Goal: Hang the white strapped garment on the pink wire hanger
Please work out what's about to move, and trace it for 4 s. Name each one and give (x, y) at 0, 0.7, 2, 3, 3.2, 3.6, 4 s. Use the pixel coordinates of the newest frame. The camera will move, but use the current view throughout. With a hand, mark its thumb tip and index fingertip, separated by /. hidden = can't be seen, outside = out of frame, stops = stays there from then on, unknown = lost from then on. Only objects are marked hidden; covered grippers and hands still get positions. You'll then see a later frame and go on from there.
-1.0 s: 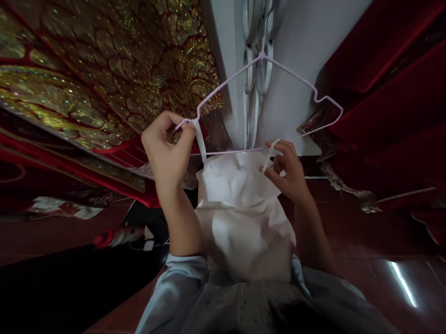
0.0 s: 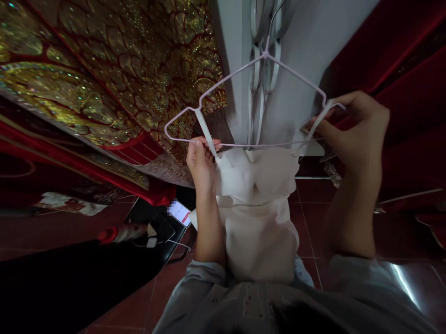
pink wire hanger: (259, 105) (266, 105) (260, 106) (262, 105) (264, 104) (274, 104) (276, 105)
left hand: (196, 133)/(207, 145) (215, 153)/(220, 155) (203, 145)/(205, 149) (202, 146)/(200, 151) (206, 148)/(204, 152) (169, 153)/(162, 146) (219, 137)/(201, 128)

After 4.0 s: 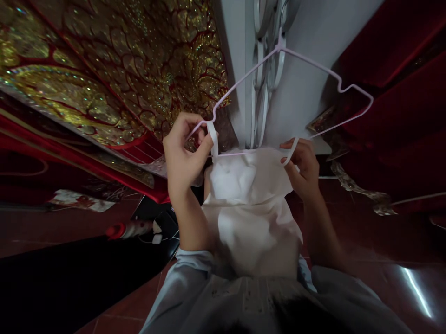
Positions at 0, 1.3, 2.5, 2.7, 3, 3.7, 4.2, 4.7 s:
pink wire hanger: (280, 102) (269, 103) (270, 103) (268, 101) (269, 101) (261, 101) (275, 102) (279, 103)
left hand: (221, 136)/(203, 127) (203, 147)/(214, 153) (156, 139)/(167, 125) (181, 147)/(182, 141) (203, 145)/(209, 151) (193, 140)/(201, 149) (210, 149)/(214, 153) (202, 144)/(186, 129)
right hand: (281, 160)/(279, 150) (301, 152)/(306, 133) (260, 157)/(259, 146) (260, 162)/(259, 149) (283, 157)/(291, 138) (354, 117)/(391, 83) (275, 157)/(280, 142) (275, 167)/(282, 153)

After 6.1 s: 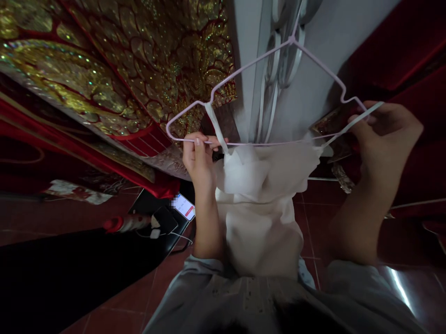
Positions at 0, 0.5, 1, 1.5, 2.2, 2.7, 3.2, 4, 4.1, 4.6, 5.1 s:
pink wire hanger: (277, 98) (279, 96) (276, 96) (276, 94) (279, 99) (279, 97) (282, 97) (282, 97) (282, 97) (287, 95) (291, 97)
white strapped garment: (262, 208) (258, 207) (252, 208) (255, 207) (264, 207) (256, 207) (254, 207) (259, 208) stops
left hand: (199, 135)/(204, 143) (200, 132)/(206, 142) (198, 135)/(206, 130) (196, 131)/(210, 137) (209, 136)/(214, 145) (193, 146)/(190, 139) (206, 126)/(197, 120) (204, 135)/(212, 143) (204, 135)/(213, 144) (206, 133)/(214, 145) (205, 132)/(213, 144)
right hand: (344, 115)/(356, 109) (295, 150)/(312, 129) (276, 157)/(279, 144) (293, 156)/(309, 135) (347, 131)/(355, 100) (281, 154)/(287, 143) (281, 155)/(290, 144) (331, 146)/(345, 137) (361, 136)/(372, 129) (347, 116)/(359, 92) (321, 142)/(311, 148)

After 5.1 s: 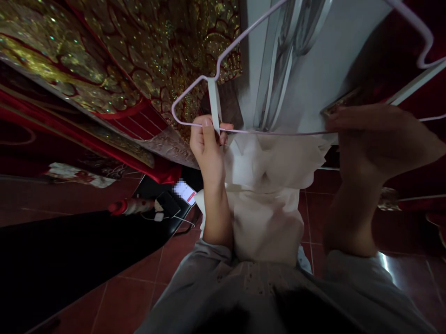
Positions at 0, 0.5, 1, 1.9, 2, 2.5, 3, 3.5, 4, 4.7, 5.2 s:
pink wire hanger: (314, 63) (298, 64) (297, 65) (278, 62) (278, 60) (287, 62) (297, 65) (310, 66) (320, 64) (302, 67) (302, 66)
white strapped garment: (263, 197) (260, 195) (256, 194) (262, 196) (262, 195) (263, 197) (264, 198) (254, 199) (254, 197) (260, 198) (259, 198)
left hand: (203, 111)/(213, 127) (214, 120)/(219, 128) (173, 89)/(158, 70) (209, 109)/(211, 111) (208, 109)/(209, 113) (212, 114)/(210, 118) (220, 118)/(220, 121) (159, 129)/(152, 121) (201, 83)/(200, 97) (213, 128)/(195, 114) (215, 127)/(216, 135)
right hand: (343, 125)/(328, 132) (292, 141)/(293, 121) (293, 141)/(291, 127) (353, 107)/(347, 106) (342, 108)/(334, 108) (345, 106)/(402, 54) (298, 144)/(322, 111) (284, 152)/(313, 117) (286, 152)/(316, 118) (277, 155)/(303, 124) (278, 153)/(302, 123)

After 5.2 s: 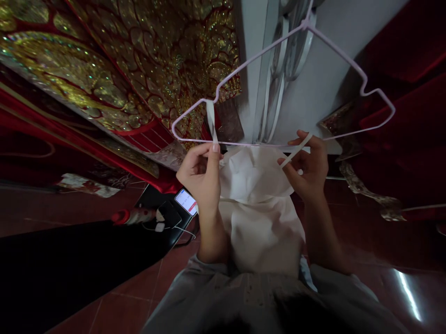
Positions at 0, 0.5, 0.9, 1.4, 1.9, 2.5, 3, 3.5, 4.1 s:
left hand: (216, 141)/(217, 148) (213, 101)/(205, 92) (194, 136)/(170, 140) (202, 139)/(210, 144) (212, 139)/(222, 144) (231, 154)/(233, 150) (188, 141)/(185, 131) (209, 130)/(221, 145) (214, 127)/(223, 144)
right hand: (275, 163)/(295, 136) (273, 163)/(292, 136) (273, 164)/(294, 137) (382, 132)/(421, 118) (273, 174)/(285, 141) (267, 157)/(268, 141) (266, 161)/(267, 141) (332, 136)/(325, 127) (384, 110)/(425, 70)

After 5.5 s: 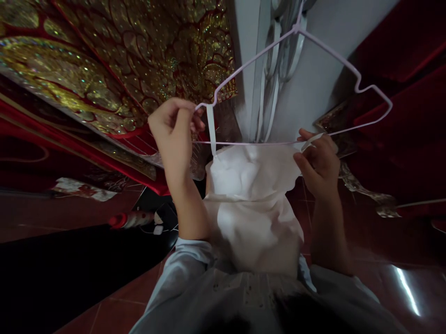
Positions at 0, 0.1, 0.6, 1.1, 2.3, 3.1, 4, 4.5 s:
pink wire hanger: (289, 93) (286, 93) (285, 92) (278, 93) (285, 93) (281, 92) stops
left hand: (191, 102)/(196, 114) (179, 111)/(189, 123) (200, 138)/(204, 143) (187, 131)/(194, 145) (203, 136)/(212, 144) (204, 137)/(211, 137) (201, 129)/(207, 146) (202, 131)/(210, 145)
right hand: (293, 155)/(296, 135) (293, 156)/(292, 137) (356, 131)/(359, 124) (392, 105)/(383, 138) (256, 170)/(263, 139) (249, 167)/(261, 138) (307, 143)/(307, 138) (348, 133)/(403, 91)

